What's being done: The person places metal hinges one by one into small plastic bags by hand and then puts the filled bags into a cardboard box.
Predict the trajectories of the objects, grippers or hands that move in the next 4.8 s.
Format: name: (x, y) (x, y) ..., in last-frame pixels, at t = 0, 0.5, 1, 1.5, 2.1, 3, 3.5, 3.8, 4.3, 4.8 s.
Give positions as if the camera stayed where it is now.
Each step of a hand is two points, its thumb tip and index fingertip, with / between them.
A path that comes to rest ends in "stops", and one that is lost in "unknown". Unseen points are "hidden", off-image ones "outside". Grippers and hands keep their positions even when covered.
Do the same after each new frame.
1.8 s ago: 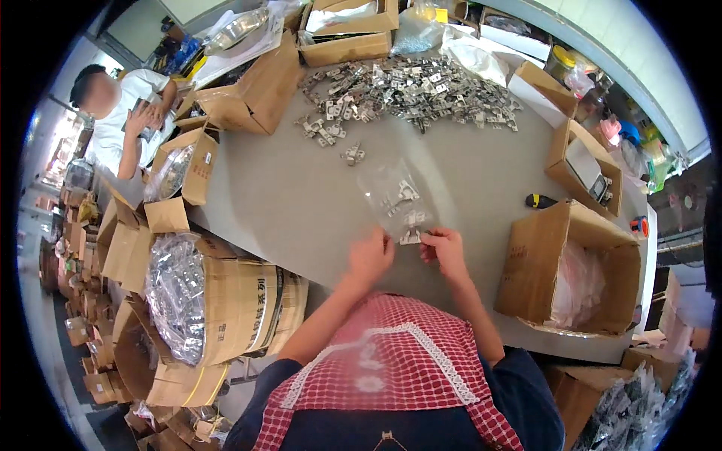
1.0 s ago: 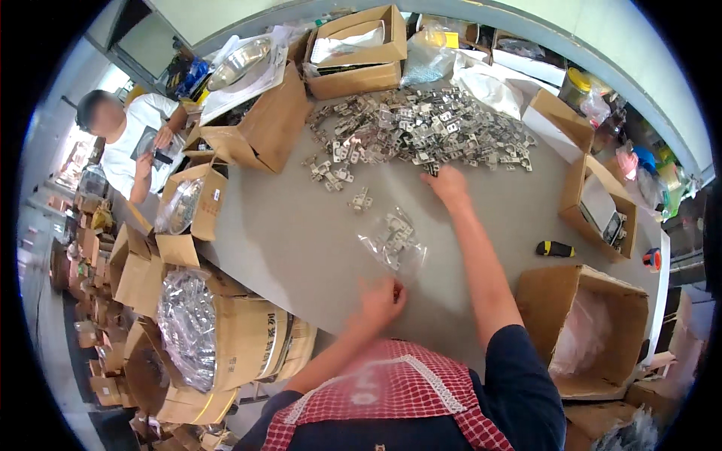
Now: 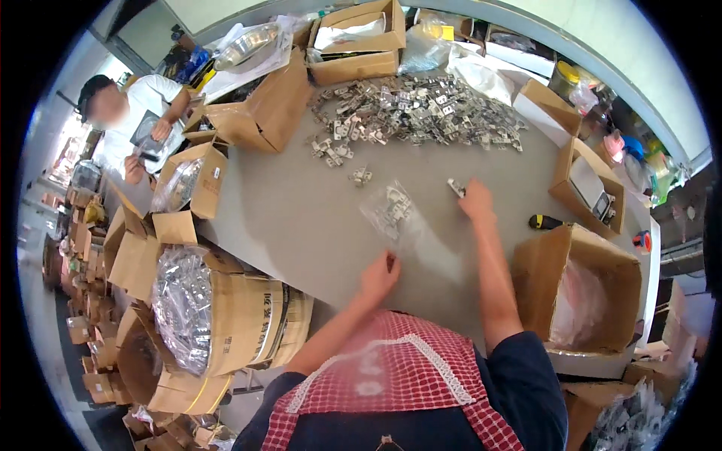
clear plastic bag: (394, 213) (390, 215) (388, 215) (390, 218) (394, 228) (391, 226) (389, 224) (386, 226) (389, 230) (391, 237)
metal hinge: (456, 187) (473, 220) (471, 221) (408, 263) (408, 238) (402, 237) (400, 230) (396, 231) (392, 233) (396, 243)
left hand: (397, 262)/(391, 259) (395, 260)/(387, 257) (387, 260)/(380, 258) (386, 261)/(379, 260) (397, 273)/(389, 268) (382, 251)/(378, 241) (385, 269)/(380, 261) (387, 274)/(384, 269) (383, 265)/(386, 271) (389, 272)/(390, 278)
right hand: (462, 196)/(471, 184) (477, 226)/(481, 227) (469, 237)/(478, 243) (416, 277)/(426, 275) (409, 268)/(411, 266) (408, 280)/(400, 259) (405, 280)/(398, 258) (399, 280)/(387, 254) (400, 269)/(397, 275) (393, 274)/(390, 281)

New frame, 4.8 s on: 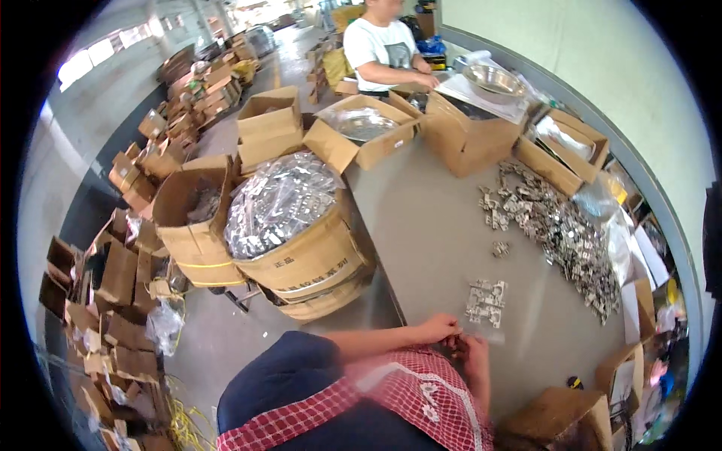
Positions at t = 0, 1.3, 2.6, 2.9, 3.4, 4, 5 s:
clear plastic bag: (485, 308) (339, 231) hidden hidden hidden hidden hidden
clear plastic bag: hidden hidden (528, 387) (505, 356) (480, 314) (488, 335) (466, 323)
left hand: (460, 330)/(455, 335) (303, 210)/(305, 216) (490, 337)/(495, 328) (500, 347)/(501, 352) (468, 336)/(465, 333) (449, 337)/(467, 318) (486, 349)/(478, 348)
right hand: (463, 334)/(456, 337) (557, 346)/(560, 343) (558, 381)/(554, 378) (539, 354)/(525, 353) (492, 340)/(488, 330) (495, 343)/(505, 335) (488, 355)/(483, 359)

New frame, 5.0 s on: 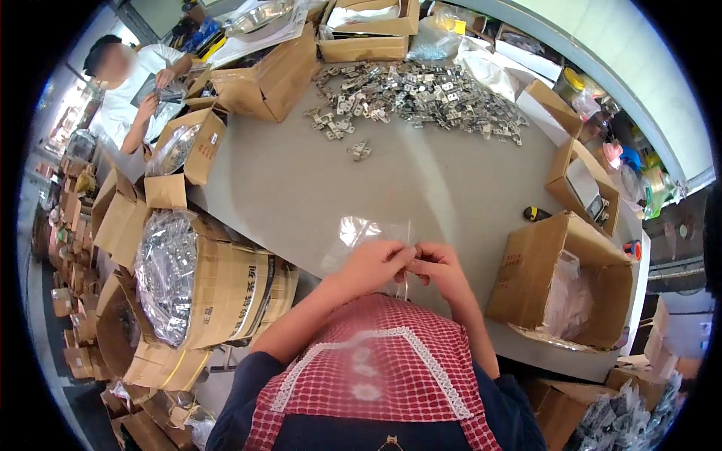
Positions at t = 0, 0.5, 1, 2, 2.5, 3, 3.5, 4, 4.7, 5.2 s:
clear plastic bag: (367, 246) (374, 248) (372, 220) (279, 184) (310, 191) (358, 204) (358, 217) (360, 207) (370, 210) (370, 209)
metal hinge: hidden hidden hidden hidden hidden (447, 210) (434, 235) (419, 238) (384, 221) (364, 197)
left hand: (405, 255)/(399, 259) (407, 254)/(407, 269) (385, 245)/(380, 243) (276, 212)/(280, 194) (321, 218)/(320, 208) (347, 240)/(340, 236) (350, 236)/(343, 235) (351, 234)/(343, 233) (371, 247)/(364, 242) (366, 245)/(358, 241)
right hand: (413, 259)/(412, 265) (410, 262)/(409, 270) (421, 236)/(418, 222) (493, 110)/(506, 106) (473, 146)/(487, 139) (470, 205)/(481, 196) (440, 239)/(438, 230) (422, 257)/(432, 263) (390, 252)/(389, 244) (434, 224)/(430, 209)

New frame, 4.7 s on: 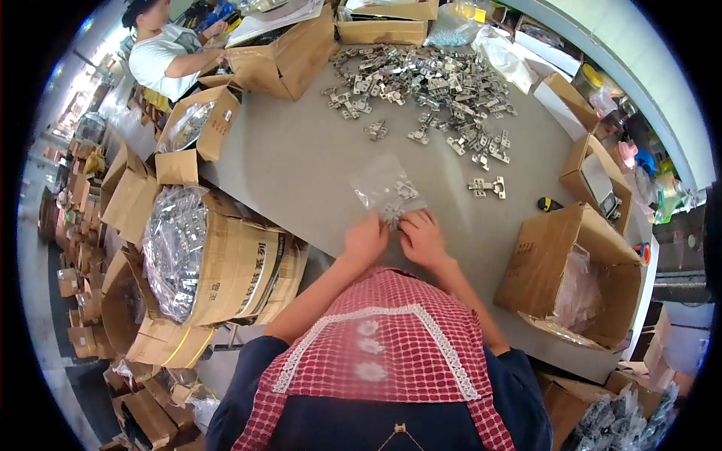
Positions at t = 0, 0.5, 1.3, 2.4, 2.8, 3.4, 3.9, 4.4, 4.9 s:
metal hinge: (399, 201) (380, 176) (383, 174) hidden hidden hidden hidden hidden hidden
metal hinge: (487, 187) (487, 187) (405, 242) (385, 181) hidden hidden hidden hidden hidden
metal hinge: hidden hidden hidden (488, 157) (486, 152) (453, 211) (426, 220) (397, 198) (393, 196)
right hand: (404, 233)/(403, 224) (449, 208)/(446, 192) (424, 246)/(426, 250) (396, 211)/(391, 205) (475, 157)/(484, 158) (476, 195)/(480, 202) (431, 236)/(441, 239) (393, 226)/(399, 224) (397, 243)/(389, 227)

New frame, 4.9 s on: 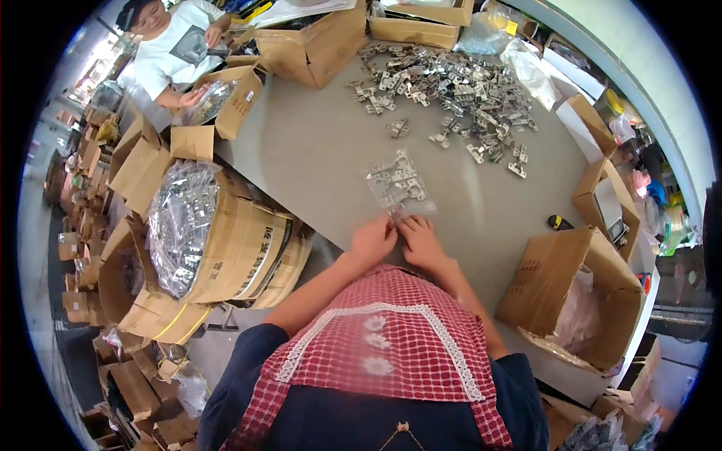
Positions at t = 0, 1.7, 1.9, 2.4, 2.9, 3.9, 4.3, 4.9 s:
clear plastic bag: (399, 186) (187, 235) (99, 256) hidden hidden hidden hidden hidden
clear plastic bag: hidden hidden hidden hidden (588, 289) (422, 196) (411, 203) (412, 220)
left hand: (395, 230)/(388, 225) (165, 246)/(171, 243) (127, 267)/(130, 262) (256, 201)/(258, 195) (313, 203)/(316, 196) (424, 220)/(430, 214) (422, 233)/(431, 227) (438, 244)/(429, 243)
right hand: (406, 243)/(399, 226) (525, 260)/(534, 233) (527, 261)/(536, 242) (554, 284)/(560, 272) (595, 275)/(593, 275) (451, 222)/(455, 218) (446, 226)/(445, 232) (433, 254)/(431, 252)

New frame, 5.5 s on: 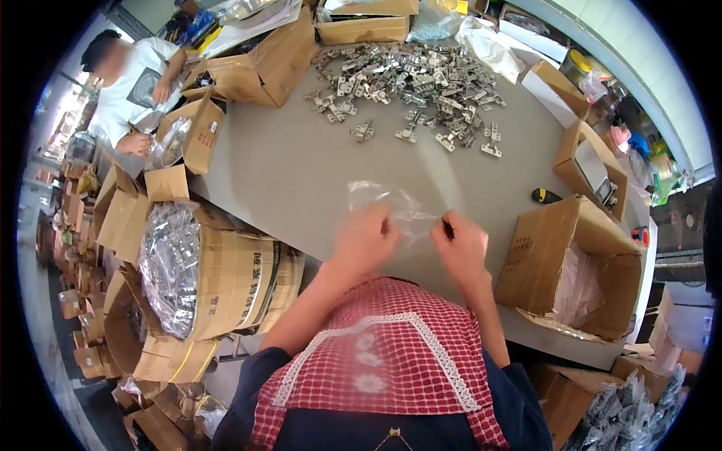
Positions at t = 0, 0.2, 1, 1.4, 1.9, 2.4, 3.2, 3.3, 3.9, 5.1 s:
clear plastic bag: (391, 210) (372, 210) (347, 173) (365, 171) (379, 183) (374, 182) (367, 184) (365, 184) (366, 180) (364, 187)
metal hinge: (492, 140) (492, 140) (486, 142) (396, 225) (394, 190) (372, 175) (368, 180) (367, 180) (368, 181) hidden
metal hinge: (408, 129) (408, 129) (408, 129) (408, 129) (408, 129) (409, 130) (447, 196) (447, 197) (384, 228) (368, 182)
left hand: (393, 228)/(387, 226) (399, 235)/(394, 232) (347, 206)/(349, 185) (358, 205)/(359, 196) (387, 227)/(384, 204) (367, 218)/(357, 196) (357, 218)/(343, 203) (357, 218)/(344, 205) (359, 220)/(352, 219) (369, 228)/(360, 226)
right hand: (433, 231)/(436, 224) (420, 229)/(417, 207) (490, 155)/(496, 159) (424, 218)/(423, 222) (405, 209)/(406, 214) (414, 142)/(422, 145) (460, 207)/(465, 204) (454, 209)/(461, 209) (392, 243)/(401, 239) (453, 146)/(460, 147)

